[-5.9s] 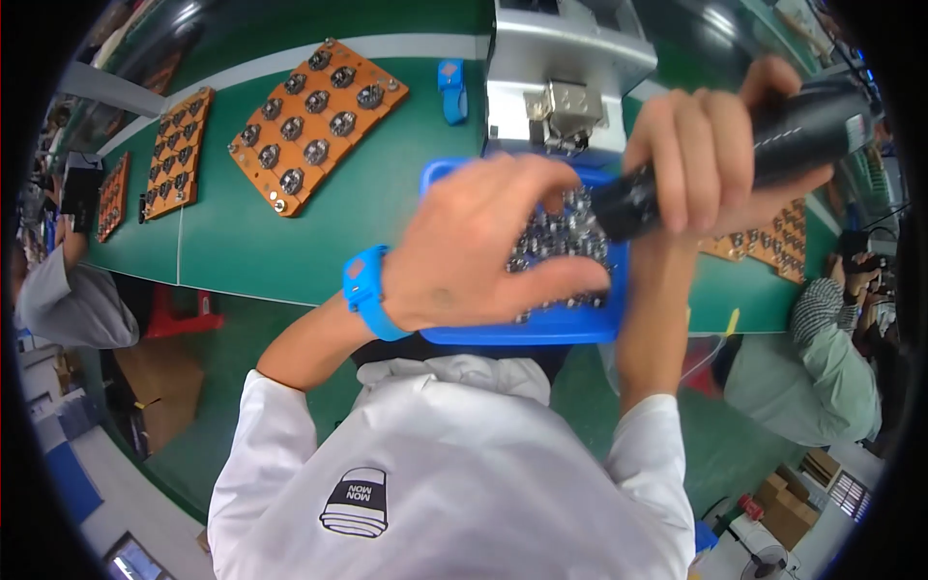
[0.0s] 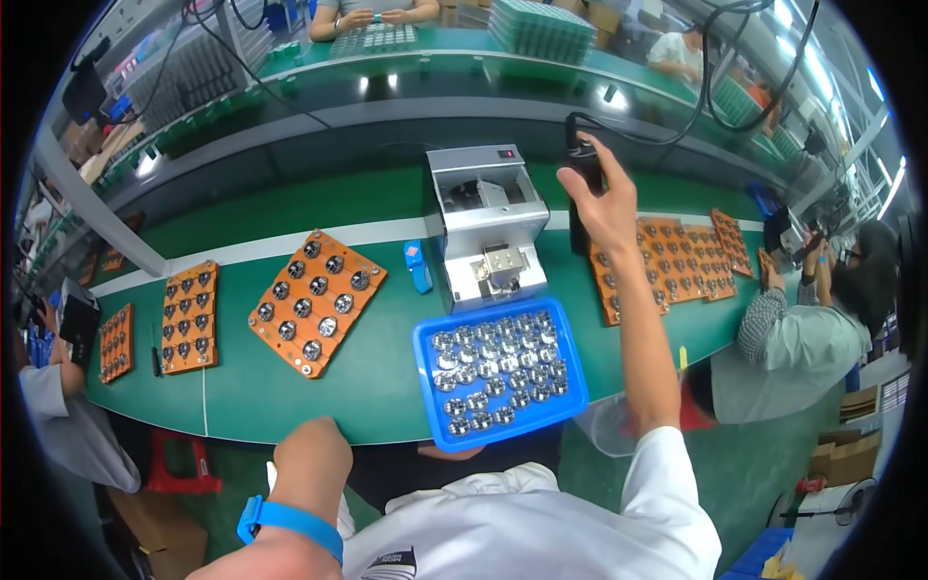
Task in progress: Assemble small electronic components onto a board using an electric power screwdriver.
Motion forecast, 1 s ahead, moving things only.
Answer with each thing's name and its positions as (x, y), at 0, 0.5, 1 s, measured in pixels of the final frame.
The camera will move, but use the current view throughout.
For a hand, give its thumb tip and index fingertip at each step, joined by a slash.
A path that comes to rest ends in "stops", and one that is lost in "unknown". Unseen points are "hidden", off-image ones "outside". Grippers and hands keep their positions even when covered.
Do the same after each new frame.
black electric screwdriver: (583, 191) (539, 173) (539, 173)
right hand: (559, 174)/(573, 141) (561, 180)/(562, 144) (606, 440)/(586, 440)

